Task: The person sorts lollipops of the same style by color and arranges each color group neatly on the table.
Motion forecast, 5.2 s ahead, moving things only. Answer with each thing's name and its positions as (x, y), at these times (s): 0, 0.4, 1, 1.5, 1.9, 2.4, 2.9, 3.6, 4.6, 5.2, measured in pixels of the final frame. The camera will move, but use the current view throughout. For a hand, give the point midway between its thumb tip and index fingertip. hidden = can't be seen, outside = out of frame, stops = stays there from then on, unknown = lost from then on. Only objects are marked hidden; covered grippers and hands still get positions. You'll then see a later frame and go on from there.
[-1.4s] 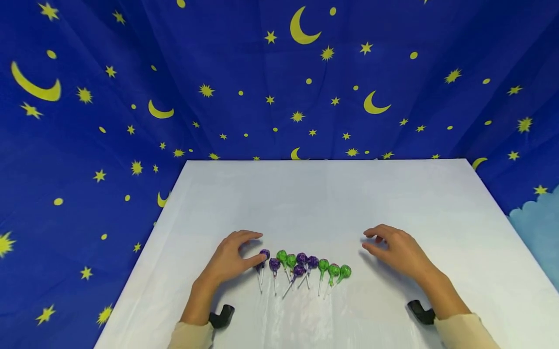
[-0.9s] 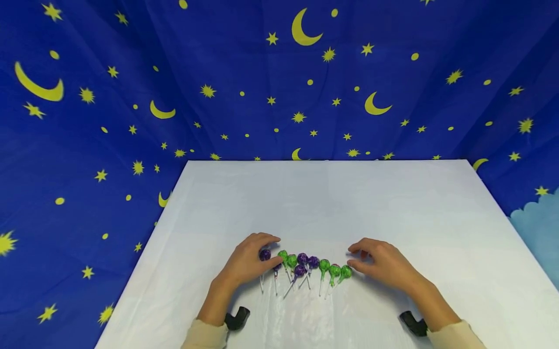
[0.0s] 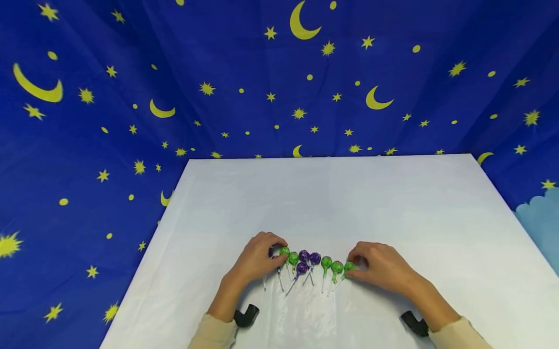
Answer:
green lollipop: (348, 269) (349, 268) (348, 270) (349, 265) (348, 251) (343, 230) (337, 217) (328, 204) (320, 192) (318, 186)
right hand: (345, 271) (344, 271) (345, 272) (345, 267) (346, 252) (341, 232) (335, 216) (326, 204) (319, 191) (316, 185)

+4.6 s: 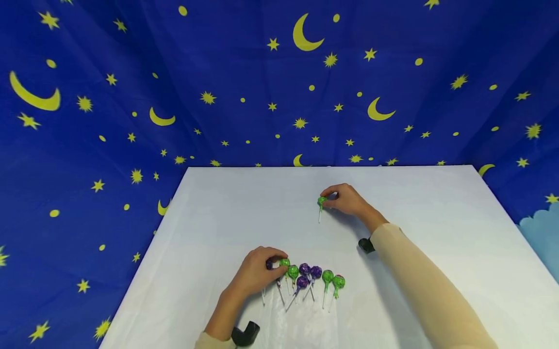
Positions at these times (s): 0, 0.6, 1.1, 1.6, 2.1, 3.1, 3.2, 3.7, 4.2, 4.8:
right hand: (320, 201) (317, 194) (316, 189) (316, 190) (319, 187) (322, 200) (324, 204) (331, 219) (334, 239) (334, 254)

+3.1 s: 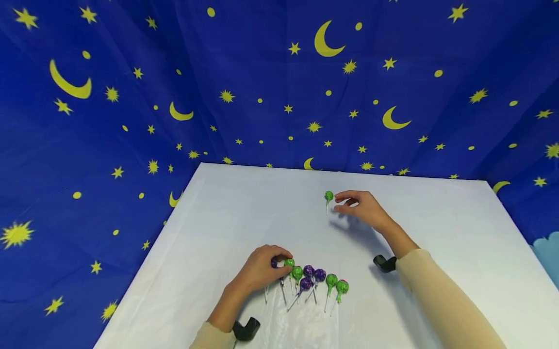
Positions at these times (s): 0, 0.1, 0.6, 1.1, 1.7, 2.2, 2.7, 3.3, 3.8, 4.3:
right hand: (333, 203) (334, 207) (340, 223) (342, 242) (341, 257) (340, 273) (338, 281) (340, 289) stops

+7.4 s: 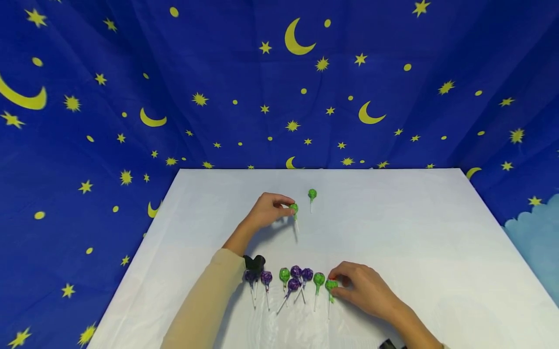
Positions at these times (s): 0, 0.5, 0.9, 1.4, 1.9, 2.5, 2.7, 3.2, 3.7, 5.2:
green lollipop: (293, 209) (293, 206) (294, 202) (299, 199) (299, 196) stops
left hand: (293, 208) (292, 205) (294, 201) (298, 198) (299, 195) (299, 193) (298, 192) (300, 191) (300, 192) (295, 190)

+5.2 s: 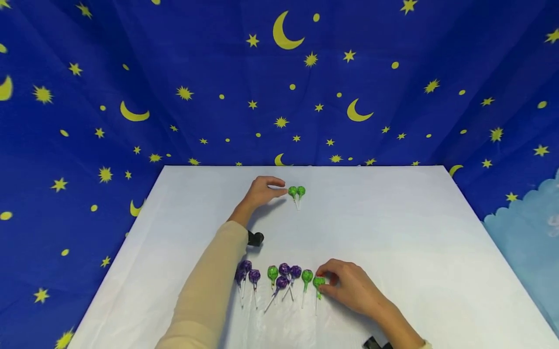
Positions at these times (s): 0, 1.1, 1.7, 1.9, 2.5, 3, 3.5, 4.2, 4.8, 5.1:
left hand: (284, 188) (280, 203) (274, 214) (278, 218) (276, 230) (274, 249) (273, 271) stops

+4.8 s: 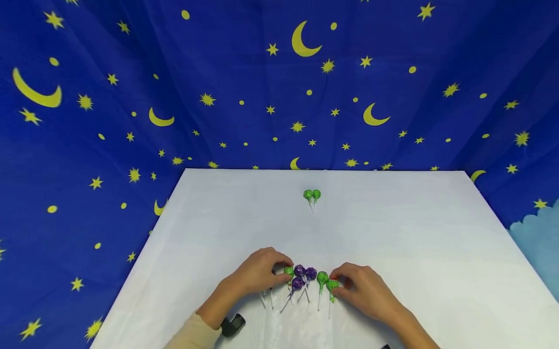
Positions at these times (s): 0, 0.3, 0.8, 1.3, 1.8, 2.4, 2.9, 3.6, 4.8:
green lollipop: (332, 285) (332, 284) (334, 273) (335, 257) (337, 241) (336, 225) (331, 211) (331, 202) (324, 196)
right hand: (329, 287) (328, 285) (331, 274) (332, 257) (335, 241) (334, 224) (330, 210) (330, 200) (323, 195)

